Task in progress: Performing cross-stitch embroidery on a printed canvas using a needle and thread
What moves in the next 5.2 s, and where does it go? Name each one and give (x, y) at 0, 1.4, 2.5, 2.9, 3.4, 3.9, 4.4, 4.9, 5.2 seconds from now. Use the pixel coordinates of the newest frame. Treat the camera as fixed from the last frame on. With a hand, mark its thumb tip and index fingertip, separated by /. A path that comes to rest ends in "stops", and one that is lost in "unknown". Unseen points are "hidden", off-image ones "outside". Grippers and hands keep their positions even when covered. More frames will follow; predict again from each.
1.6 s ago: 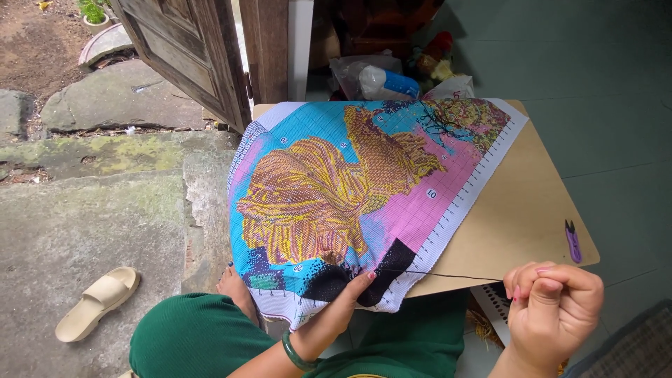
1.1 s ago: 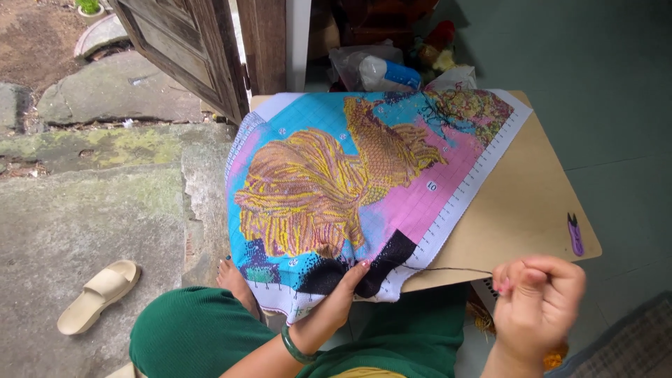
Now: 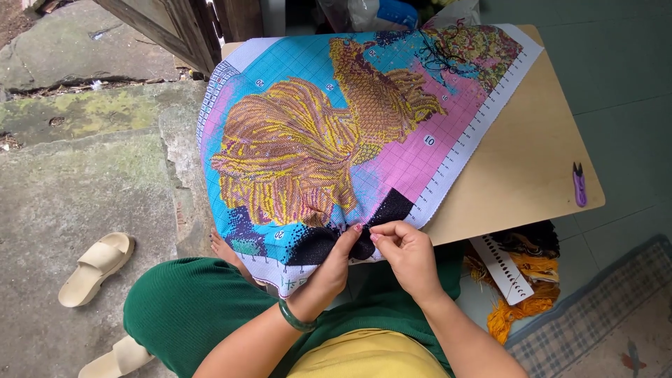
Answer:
needle with black thread: (370, 232) (362, 232) (364, 230) (365, 229) (363, 228) (368, 216) (499, 206) (553, 205) (546, 198)
left hand: (363, 223)/(368, 220) (358, 218)/(363, 225) (361, 220)/(363, 221) (359, 219)/(361, 219) (357, 223)/(356, 229) (361, 219)/(375, 214) (357, 226)/(361, 213) (355, 231)/(361, 219) (361, 227)/(365, 216)
right hand: (374, 236)/(370, 227) (364, 236)/(363, 234) (366, 230)/(365, 233) (366, 229)/(365, 232) (366, 230)/(365, 235) (372, 222)/(370, 206) (508, 197)/(501, 202) (566, 199)/(558, 207) (558, 195)/(548, 204)

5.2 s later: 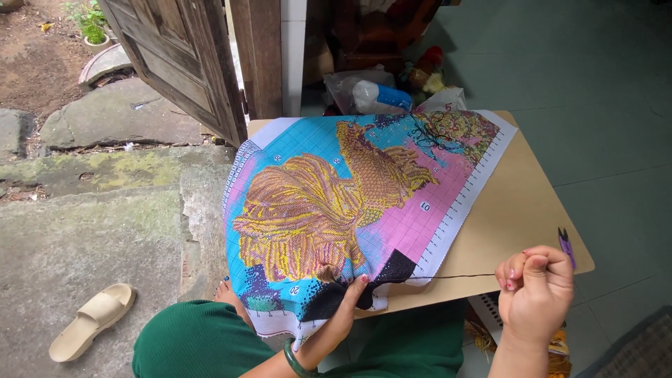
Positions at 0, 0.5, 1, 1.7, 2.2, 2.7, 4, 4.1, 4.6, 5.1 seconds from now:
needle with black thread: (526, 255) (515, 253) (527, 249) (554, 251) (560, 252) (569, 256) (559, 261) (559, 261) (556, 263) (551, 262)
left hand: (361, 281)/(366, 271) (359, 286)/(365, 273) (372, 288)/(377, 278) (371, 286)/(377, 278) (374, 283)/(382, 278) (375, 282)/(384, 278) (371, 283)/(376, 276) stops
right hand: (536, 252)/(528, 260) (523, 249)/(514, 256) (528, 252)/(527, 252) (554, 258)/(555, 256) (561, 260)/(561, 257) (568, 262)/(570, 260) (558, 268)/(559, 267) (558, 268)/(559, 268) (555, 270)/(554, 270) (551, 268)/(548, 269)

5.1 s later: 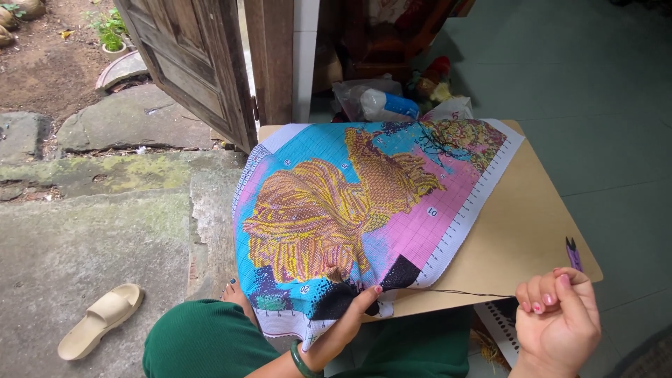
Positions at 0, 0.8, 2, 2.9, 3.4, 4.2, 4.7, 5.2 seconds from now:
needle with black thread: (558, 272) (547, 270) (527, 272) (384, 281) (371, 287) (379, 278) stops
left hand: (375, 290)/(381, 283) (378, 288)/(384, 283) (375, 291)/(382, 285) (368, 269)/(364, 265) (375, 272)/(379, 270) (380, 273)/(384, 269) stops
right hand: (558, 278)/(555, 278) (548, 277)/(544, 274) (531, 277)/(525, 277) (389, 284)/(386, 261) (374, 288)/(373, 287) (384, 282)/(379, 276) stops

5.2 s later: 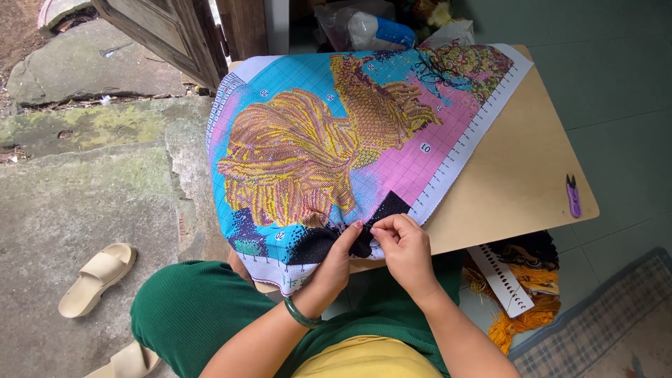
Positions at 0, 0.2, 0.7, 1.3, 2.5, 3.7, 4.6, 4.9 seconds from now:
needle with black thread: (371, 228) (369, 228) (367, 227) (379, 219) (377, 221) (373, 233) (369, 223) (392, 216)
left hand: (376, 226)/(377, 216) (373, 224)/(375, 218) (371, 221)/(378, 218) (368, 236)/(372, 227) (376, 226)/(375, 222) (368, 227)/(376, 225) (376, 232)/(380, 222) (366, 243)/(371, 230)
right hand: (376, 230)/(373, 228) (372, 228)/(370, 230) (368, 228)/(368, 230) (389, 229)/(382, 233) (382, 225)/(378, 219) (377, 236)/(371, 232) (369, 223)/(368, 213) (399, 227)/(396, 231)

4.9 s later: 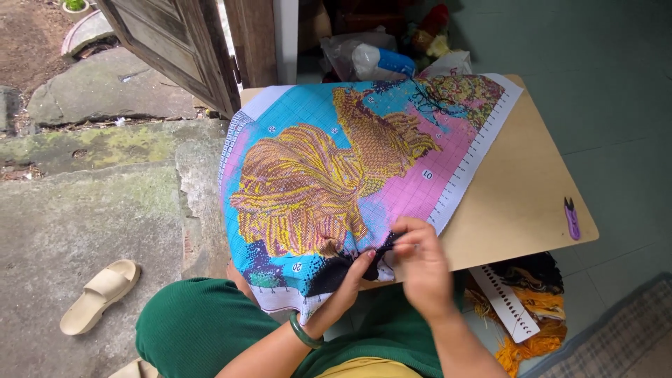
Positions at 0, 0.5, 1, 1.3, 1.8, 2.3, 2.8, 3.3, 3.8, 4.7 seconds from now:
needle with black thread: (395, 232) (511, 236) (382, 234) (375, 248) (375, 248) (375, 249) (373, 249) (368, 238) (511, 244) (402, 245)
left hand: (370, 260)/(375, 247) (364, 249)/(367, 241) (378, 242)/(378, 240) (377, 243)/(382, 244) (376, 243)/(383, 243) (369, 244)/(379, 242) (368, 241)/(376, 241) (373, 242)/(379, 237) (366, 251)/(372, 242) (371, 238)/(375, 233)
right hand: (402, 243)/(399, 247) (516, 236)/(516, 237) (385, 238)/(382, 232) (379, 249)/(374, 246) (380, 251)/(375, 249) (379, 250)/(374, 249) (374, 247)/(374, 251) (370, 239)/(371, 230) (502, 242)/(512, 243) (410, 245)/(405, 240)

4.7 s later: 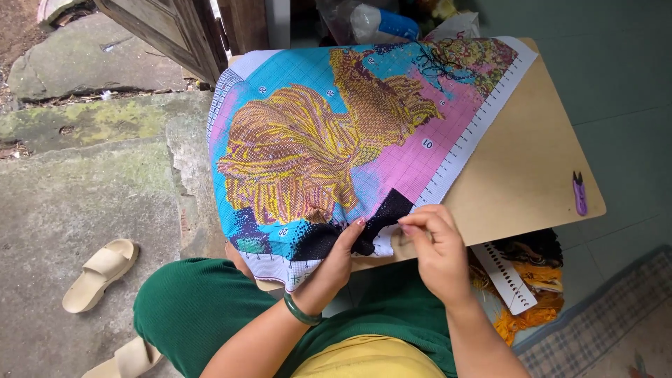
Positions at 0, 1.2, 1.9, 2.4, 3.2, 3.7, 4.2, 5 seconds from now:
needle with black thread: (400, 224) (375, 227) (367, 234) (372, 225) (372, 223) (369, 223) (361, 218) (389, 206)
left hand: (369, 217)/(373, 212) (360, 220)/(368, 220) (366, 223)/(371, 224) (369, 220)/(374, 219) (365, 216)/(372, 221) (363, 218)/(367, 221) (363, 223)/(375, 222) (361, 229)/(364, 219)
right hand: (409, 223)/(403, 219) (380, 230)/(373, 225) (375, 239)/(367, 230) (378, 227)/(373, 224) (376, 225)/(372, 224) (373, 221)/(371, 227) (368, 218)/(362, 211) (412, 204)/(405, 210)

